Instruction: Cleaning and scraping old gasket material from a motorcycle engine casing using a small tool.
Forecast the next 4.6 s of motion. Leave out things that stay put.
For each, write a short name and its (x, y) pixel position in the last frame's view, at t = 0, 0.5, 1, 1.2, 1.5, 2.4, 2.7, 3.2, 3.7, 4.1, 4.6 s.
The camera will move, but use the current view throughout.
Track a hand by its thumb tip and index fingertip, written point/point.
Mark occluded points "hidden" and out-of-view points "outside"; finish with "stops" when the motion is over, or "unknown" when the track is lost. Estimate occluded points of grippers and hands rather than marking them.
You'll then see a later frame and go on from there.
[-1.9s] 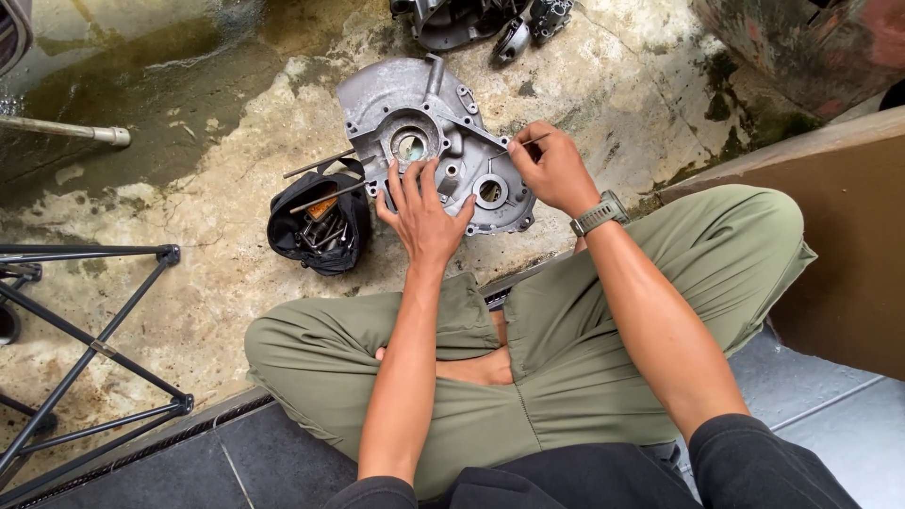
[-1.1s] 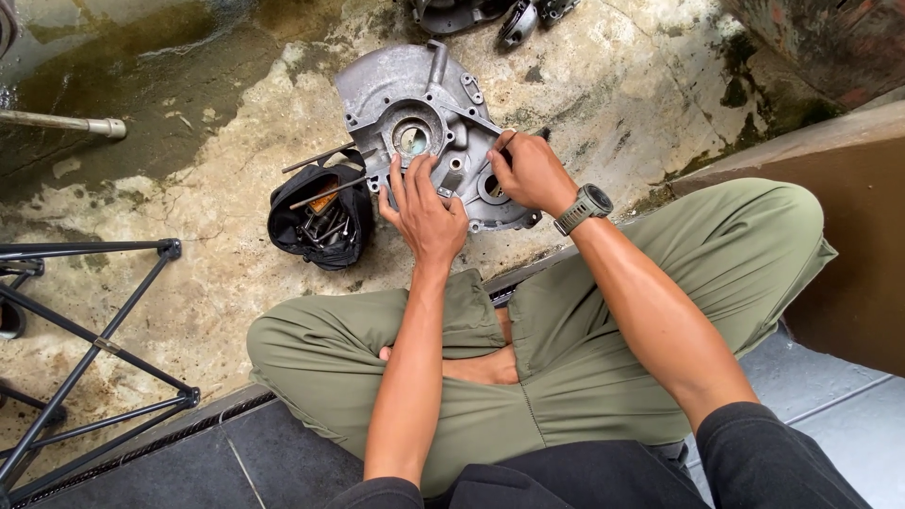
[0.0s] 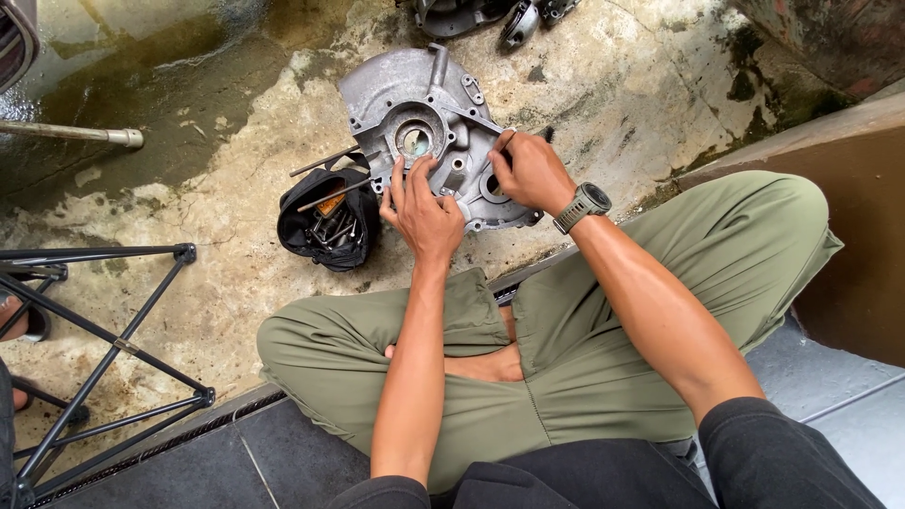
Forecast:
small thin metal scraper: (505, 146) (492, 159) (491, 158) (491, 159) (491, 159) (498, 150) (490, 157) (473, 162) (468, 164) stops
left hand: (439, 203)/(435, 161) (431, 198)/(438, 166) (430, 198)/(438, 166) (430, 199)/(439, 165) (430, 200)/(439, 165) (428, 199)/(428, 162) (421, 201)/(367, 188) (422, 201)/(373, 192) stops
right hand: (494, 157)/(498, 155) (480, 170)/(482, 170) (482, 166)/(483, 167) (480, 168)/(481, 169) (483, 165)/(482, 168) (488, 150)/(484, 156) (477, 156)/(473, 157) (471, 167)/(464, 161) stops

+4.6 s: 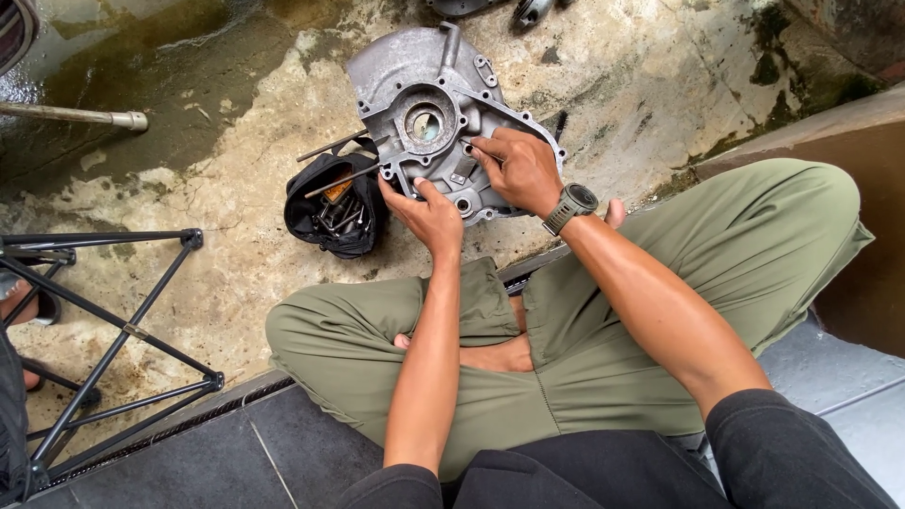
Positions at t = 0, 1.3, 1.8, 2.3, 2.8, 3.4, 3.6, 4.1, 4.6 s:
small thin metal scraper: (472, 146) (467, 169) (463, 187) (462, 188) (462, 187) (461, 185) (461, 184) (462, 185) (457, 175)
left hand: (422, 180)/(381, 175) (391, 172)/(386, 173) stops
right hand: (478, 153)/(472, 148) (474, 174)/(469, 173) (464, 195)/(466, 194) (466, 197)/(468, 196) (464, 195)/(463, 194) (463, 193)/(465, 192) (463, 193)/(463, 191) (465, 195)/(461, 192) (465, 183)/(467, 184)

